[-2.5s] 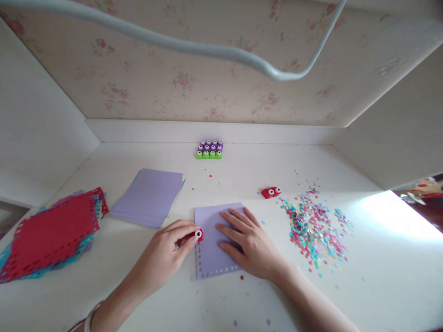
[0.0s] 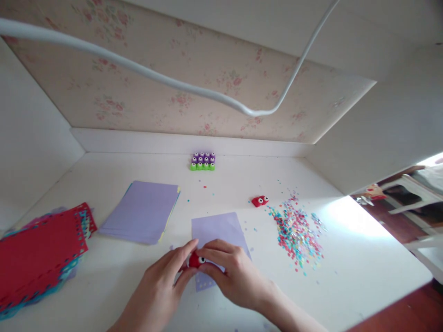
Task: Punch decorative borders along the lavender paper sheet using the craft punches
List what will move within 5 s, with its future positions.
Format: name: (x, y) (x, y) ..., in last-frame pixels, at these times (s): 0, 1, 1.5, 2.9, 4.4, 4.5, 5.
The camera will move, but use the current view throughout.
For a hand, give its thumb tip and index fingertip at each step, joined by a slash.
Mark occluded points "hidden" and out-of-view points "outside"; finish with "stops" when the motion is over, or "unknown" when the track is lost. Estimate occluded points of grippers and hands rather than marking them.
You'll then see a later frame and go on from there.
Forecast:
lavender paper sheet with punched border: (219, 236) (219, 236) (219, 236) (232, 249) (227, 253) (227, 253) (225, 256)
red craft punch: (196, 260) (270, 198) stops
green craft punch: (211, 167) (211, 167) (212, 168) (186, 241) (192, 245) stops
left hand: (196, 267)/(197, 241) (185, 268)/(196, 259) (193, 281)/(201, 281) (185, 248)/(187, 235) (190, 251)/(194, 238) stops
right hand: (202, 266)/(189, 258) (268, 185)/(265, 184) (211, 171)/(208, 167) (234, 222)/(233, 210) (232, 220)/(231, 217) (232, 221)/(231, 217) (229, 223)/(228, 218)

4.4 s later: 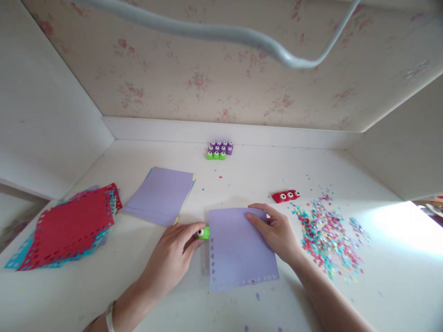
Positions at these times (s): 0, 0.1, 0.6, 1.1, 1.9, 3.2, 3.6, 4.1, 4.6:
lavender paper sheet with punched border: (240, 247) (240, 248) (238, 250) (232, 256) stops
green craft punch: (204, 233) (204, 234) (204, 234) (206, 236) (206, 237) (208, 239) (207, 241) (195, 239) (205, 244)
left hand: (201, 239)/(206, 227) (201, 238)/(206, 227) (202, 241)/(208, 228) (201, 242)/(208, 230) (202, 243)/(209, 232) (207, 234)/(203, 238) (211, 234)/(202, 242) (195, 246)/(202, 234) (199, 247)/(202, 227)
right hand: (248, 214)/(247, 210) (248, 214)/(247, 210) (245, 217)/(244, 211) (234, 242)/(225, 230) (234, 239)/(225, 226) (234, 240)/(225, 226) (234, 240)/(226, 228) (234, 237)/(227, 223) (211, 248)/(199, 243)

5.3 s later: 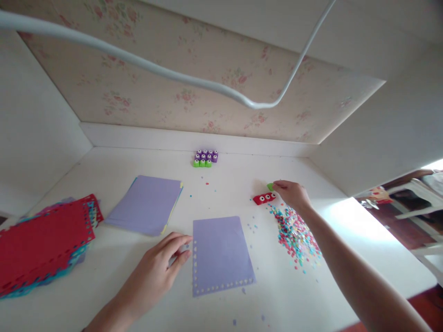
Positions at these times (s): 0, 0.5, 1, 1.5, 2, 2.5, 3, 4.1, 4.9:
lavender paper sheet with punched border: (221, 255) (221, 255) (221, 255) (221, 255) (221, 255) (229, 254) (232, 253) (227, 270) (218, 263)
green craft punch: (208, 163) (208, 163) (208, 163) (203, 181) (183, 237) (186, 237) (191, 236) (192, 236) (193, 239)
left hand: (188, 250)/(194, 243) (188, 249)/(195, 246) (187, 252)/(197, 254) (184, 246)/(194, 247) (179, 243)/(185, 226) (184, 242)/(190, 230) (188, 241)/(192, 229) (188, 242)/(192, 229) (189, 245)/(195, 232)
right hand: (275, 186)/(272, 186) (273, 178)/(273, 177) (210, 168)/(208, 160) (204, 184)/(203, 177) (191, 241)/(180, 226) (231, 227)/(231, 217) (238, 219)/(236, 223) (229, 231)/(224, 234) (219, 251)/(210, 235)

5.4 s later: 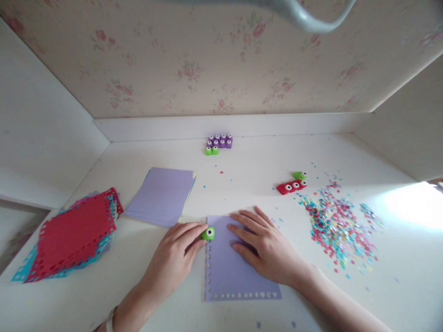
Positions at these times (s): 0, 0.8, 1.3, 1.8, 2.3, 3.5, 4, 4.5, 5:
green craft punch: (208, 233) (208, 234) (212, 236) (211, 237) (202, 231) (288, 173) (291, 175) stops
left hand: (204, 240)/(209, 227) (205, 239)/(209, 225) (215, 231)/(211, 236) (221, 234)/(210, 233) (210, 229)/(208, 230) (208, 248)/(212, 233) (206, 248)/(213, 237) (208, 253)/(216, 258) (198, 241)/(206, 242)
right hand: (237, 245)/(227, 229) (236, 246)/(227, 229) (237, 246)/(228, 230) (238, 247)/(230, 232) (240, 249)/(230, 232) (294, 173)/(288, 172) (296, 173)/(293, 172) (248, 170)/(244, 165) (211, 155)/(211, 151)

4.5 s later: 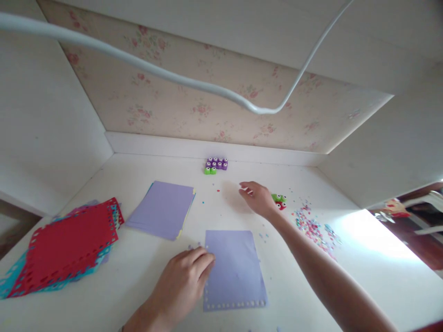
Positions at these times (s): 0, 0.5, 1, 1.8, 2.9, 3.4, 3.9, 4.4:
lavender paper sheet with punched border: (233, 267) (233, 267) (233, 267) (242, 276) (239, 282) (238, 283) (232, 281) (233, 280)
green craft punch: (213, 171) (214, 172) (201, 230) (203, 236) (210, 240) stops
left hand: (210, 260)/(216, 266) (202, 249)/(207, 252) (198, 242)/(201, 226) (202, 240)/(208, 229) (207, 244)/(212, 232) (208, 244)/(215, 233) stops
right hand: (243, 190)/(239, 186) (212, 175)/(211, 171) (205, 236)/(195, 224) (248, 250)/(246, 242) (244, 236)/(239, 239) (243, 236)/(237, 239) (232, 262)/(224, 246) (230, 261)/(222, 245)

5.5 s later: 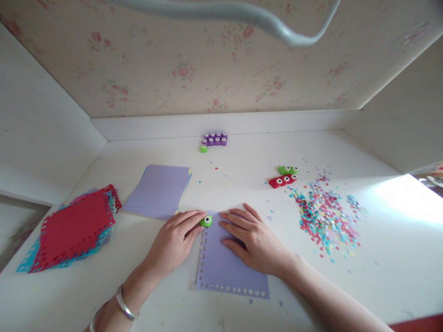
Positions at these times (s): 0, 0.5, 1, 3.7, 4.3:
green craft punch: (206, 221) (208, 222) (209, 222) (275, 172) (275, 172)
left hand: (201, 227)/(208, 215) (209, 215)/(210, 214) (210, 215)/(206, 222) unknown
right hand: (225, 242)/(218, 227) (226, 243)/(219, 228) (227, 241)/(220, 227) (272, 193)/(267, 192) (274, 190)/(269, 187)

